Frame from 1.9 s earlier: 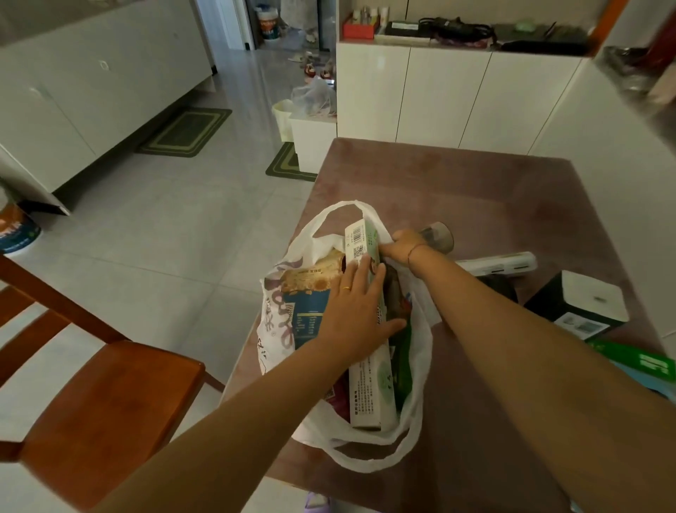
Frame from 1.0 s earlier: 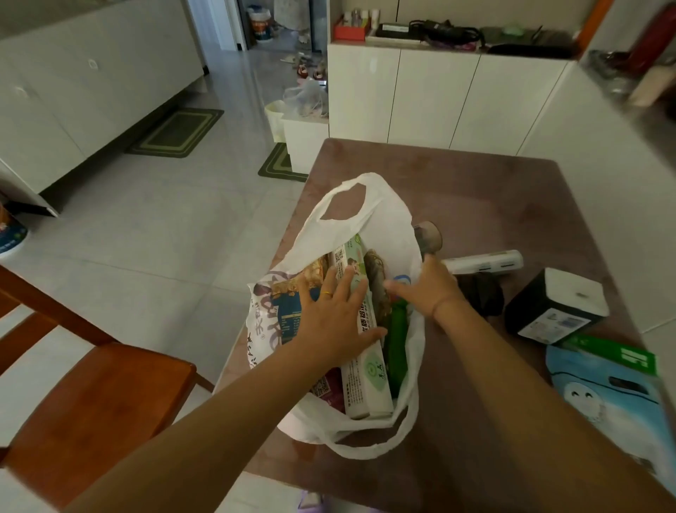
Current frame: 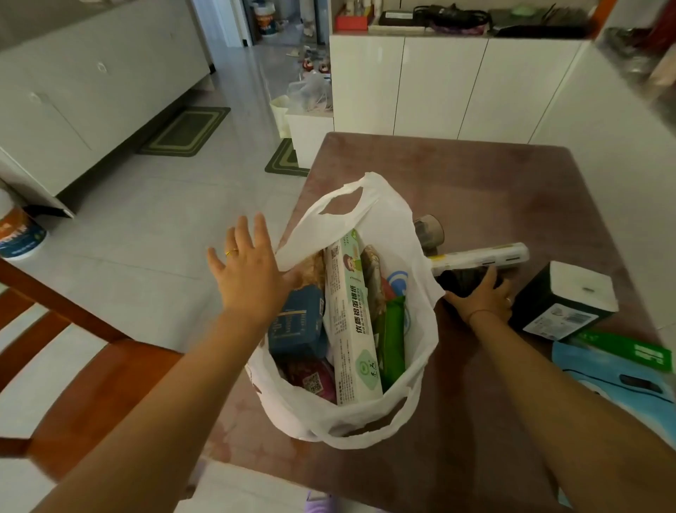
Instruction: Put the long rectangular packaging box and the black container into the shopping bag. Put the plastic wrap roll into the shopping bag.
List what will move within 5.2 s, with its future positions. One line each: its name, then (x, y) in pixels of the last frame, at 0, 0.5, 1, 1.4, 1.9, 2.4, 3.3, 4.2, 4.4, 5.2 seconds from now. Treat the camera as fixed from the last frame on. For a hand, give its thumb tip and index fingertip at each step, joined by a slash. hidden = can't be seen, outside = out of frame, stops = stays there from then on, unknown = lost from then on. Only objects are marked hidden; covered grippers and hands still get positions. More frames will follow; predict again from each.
black cylindrical roll: (465, 286) (421, 242) (308, 331) (299, 352) (297, 375) (300, 376) (311, 375) (325, 377) stops
plastic wrap roll: (475, 258) (475, 258) (475, 258) (475, 258) (475, 258) (475, 258) (475, 258) (476, 259) (479, 262) (428, 209)
left hand: (305, 263)/(258, 211) (257, 237)/(251, 244) (291, 339)/(257, 327) (292, 380)/(283, 378) (274, 373)/(269, 372) (285, 368)/(281, 364) (277, 336)/(274, 352) (280, 263)/(274, 257) (272, 257)/(276, 266) (272, 255)/(275, 259)
right hand: (444, 292)/(494, 267) (417, 248)/(453, 199) (321, 342)/(338, 275) (313, 364)/(335, 278) (314, 381)/(314, 328) (311, 394)/(285, 373) (314, 390)/(298, 368) (437, 279)/(429, 256) (443, 280)/(436, 258) (423, 176)/(435, 170)

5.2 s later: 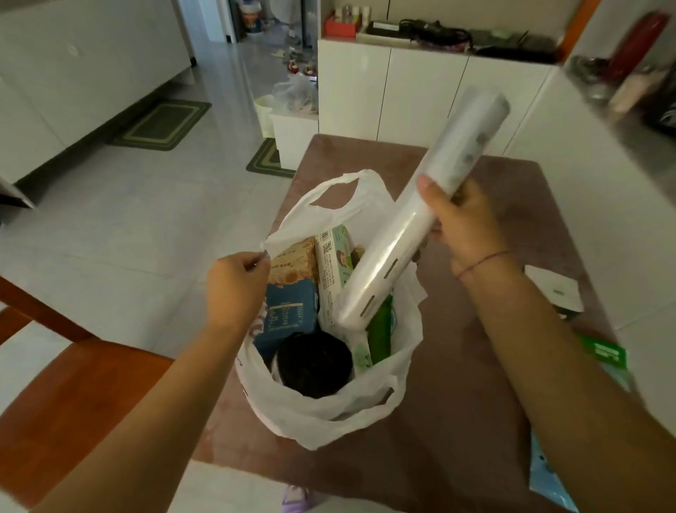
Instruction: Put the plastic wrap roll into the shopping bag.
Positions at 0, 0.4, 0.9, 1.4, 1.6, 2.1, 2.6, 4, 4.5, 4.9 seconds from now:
white plastic shopping bag: (333, 312) (320, 321) (327, 311) (329, 312) (331, 314) (337, 311) (331, 314) (341, 315) (351, 293) (366, 302)
plastic wrap roll: (423, 209) (375, 304) (357, 312) (371, 297) (373, 299) (374, 299) (367, 298) (413, 309) stops
left hand: (266, 250)/(268, 255) (280, 243)/(256, 224) (309, 169)/(310, 173) (303, 166)/(309, 173) (308, 171)/(308, 173) (388, 338)/(403, 294) (389, 339)/(391, 291) (341, 200)/(318, 199) (332, 167)/(325, 178) (324, 249)/(307, 251)
right hand: (418, 179)/(428, 174) (359, 242)/(362, 254) (338, 244)/(352, 261) (370, 246)/(378, 259) (390, 293)/(400, 293) (409, 286)/(399, 299) (391, 292)/(386, 296) (381, 245)/(384, 269) (431, 222)/(423, 236) (430, 234)/(419, 240)

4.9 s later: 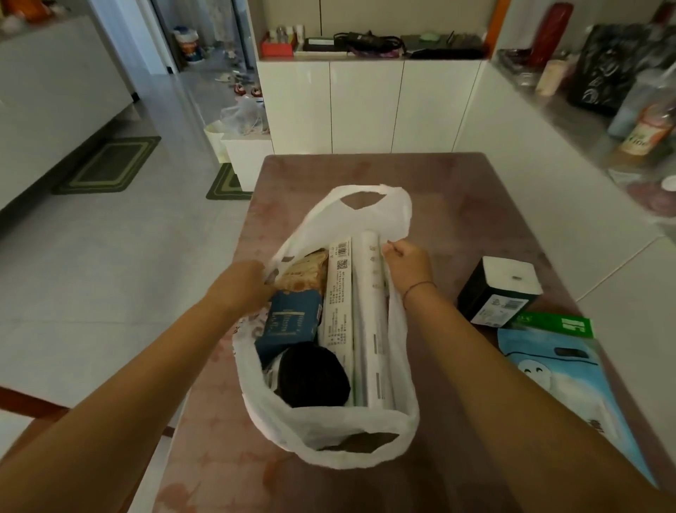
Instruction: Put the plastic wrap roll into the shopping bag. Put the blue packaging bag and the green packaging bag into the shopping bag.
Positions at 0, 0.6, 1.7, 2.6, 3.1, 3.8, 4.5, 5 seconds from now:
white plastic shopping bag: (327, 328) (333, 325) (340, 324) (340, 324) (340, 324) (331, 339) (332, 343) (341, 340)
blue glove packet: (570, 391) (570, 391) (575, 416) (461, 411) (497, 354) (340, 317) (313, 327) (357, 328)
green and white glove packet: (555, 324) (555, 324) (555, 324) (449, 314) (444, 374) (444, 374) (444, 374) (438, 360)
left hand: (280, 278)/(265, 282) (273, 237)/(271, 252) (528, 380)/(503, 359) (468, 389)/(433, 367) (411, 301)/(411, 287) (282, 278)/(290, 245) (295, 288)/(296, 236) (308, 294)/(293, 250)
right hand: (384, 244)/(374, 252) (407, 247)/(407, 238) (553, 387)/(612, 398) (442, 386)/(448, 380) (494, 330)/(503, 337) (376, 287)/(375, 290) (306, 295)/(321, 263) (417, 359)/(448, 351)

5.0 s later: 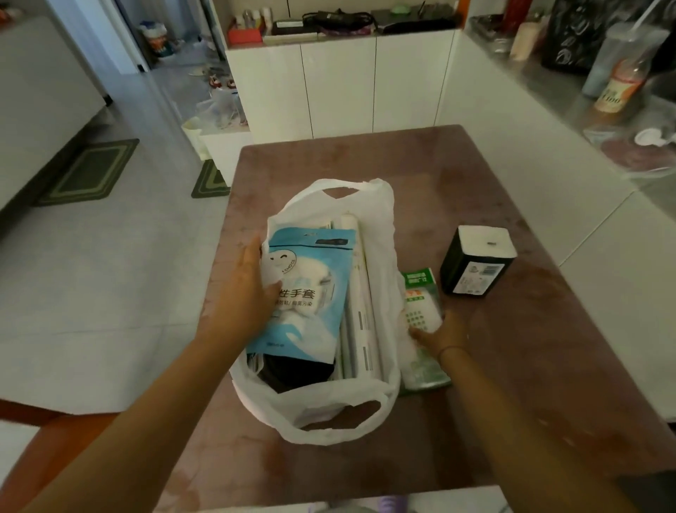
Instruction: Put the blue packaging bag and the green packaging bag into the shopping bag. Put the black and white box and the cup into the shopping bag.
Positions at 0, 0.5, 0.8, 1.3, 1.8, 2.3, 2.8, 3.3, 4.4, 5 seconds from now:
white plastic shopping bag: (319, 317) (315, 313) (313, 315) (309, 318) (309, 318) (315, 315) (312, 319) (305, 324) (312, 319) (312, 327)
blue glove packet: (303, 294) (228, 339) stops
green and white glove packet: (423, 330) (450, 227) (317, 302) (280, 289) (301, 347) stops
black and white box: (477, 260) (477, 260) (477, 260) (477, 260) (477, 260) (464, 254) (324, 257) (284, 273) (421, 214) (421, 214)
left hand: (284, 276)/(265, 234) (250, 251)/(255, 263) (245, 240)/(249, 267) (243, 242)/(248, 268) (250, 247)/(252, 274) (242, 240)/(246, 267) (236, 237)/(241, 256) (237, 242)/(244, 257) (253, 237)/(195, 219) (318, 378)/(296, 397)
right hand: (403, 331)/(434, 322) (466, 219)/(469, 220) (337, 274)/(336, 280) (253, 320)/(266, 272) (327, 255)/(335, 231) (452, 244)/(493, 226) (330, 204)/(341, 210) (274, 247)/(302, 230) (350, 181)/(350, 195) (334, 164)/(340, 172)

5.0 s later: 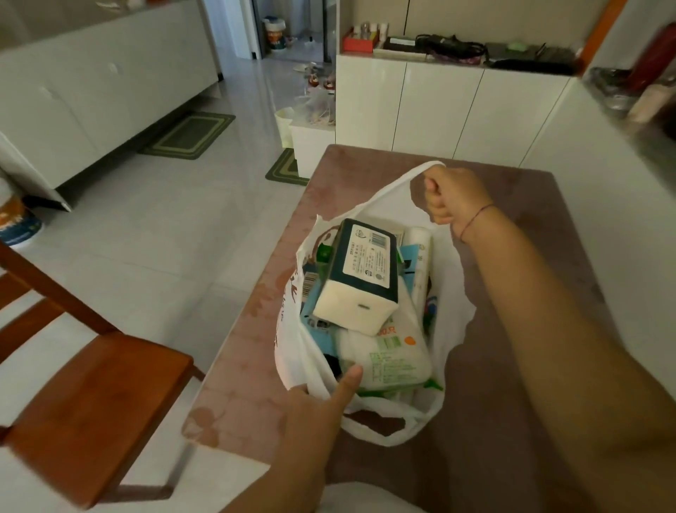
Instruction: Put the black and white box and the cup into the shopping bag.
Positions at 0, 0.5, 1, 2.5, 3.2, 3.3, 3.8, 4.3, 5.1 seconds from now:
white plastic shopping bag: (372, 317) (382, 297) (489, 304) (455, 294) (452, 291) (455, 290) (467, 309) (493, 310) (491, 295)
beige and gray cup: hidden hidden hidden (412, 234) (411, 219) (409, 206) (466, 183) (570, 295) (567, 299)
left hand: (363, 365)/(333, 377) (341, 256)/(343, 281) (408, 191)/(420, 194) (383, 238)/(373, 220) (420, 227)/(405, 214) (418, 214)/(398, 200) (485, 202)/(461, 165) (571, 339)/(572, 258) (591, 316)/(556, 273)
right hand: (430, 180)/(435, 187) (478, 162)/(491, 175) (645, 199)/(630, 205) (537, 247)/(555, 237) (540, 253)/(558, 238) (535, 252)/(567, 236) (527, 298)/(575, 256) outside (672, 266)/(652, 265)

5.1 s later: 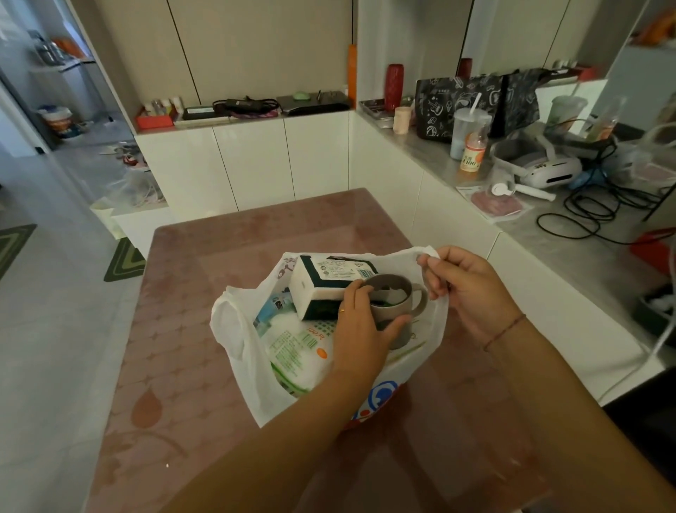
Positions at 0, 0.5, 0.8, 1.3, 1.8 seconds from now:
white plastic shopping bag: (327, 338) (332, 348) (333, 347) (286, 319) (264, 332)
left hand: (409, 313)/(375, 287) (266, 328)/(204, 326) (244, 310)/(262, 328) (164, 200)/(198, 214) (253, 335)/(222, 290)
right hand: (429, 258)/(417, 263) (418, 260)/(411, 271) (410, 244)/(398, 253) (371, 195)/(354, 200) (271, 304)/(281, 273)

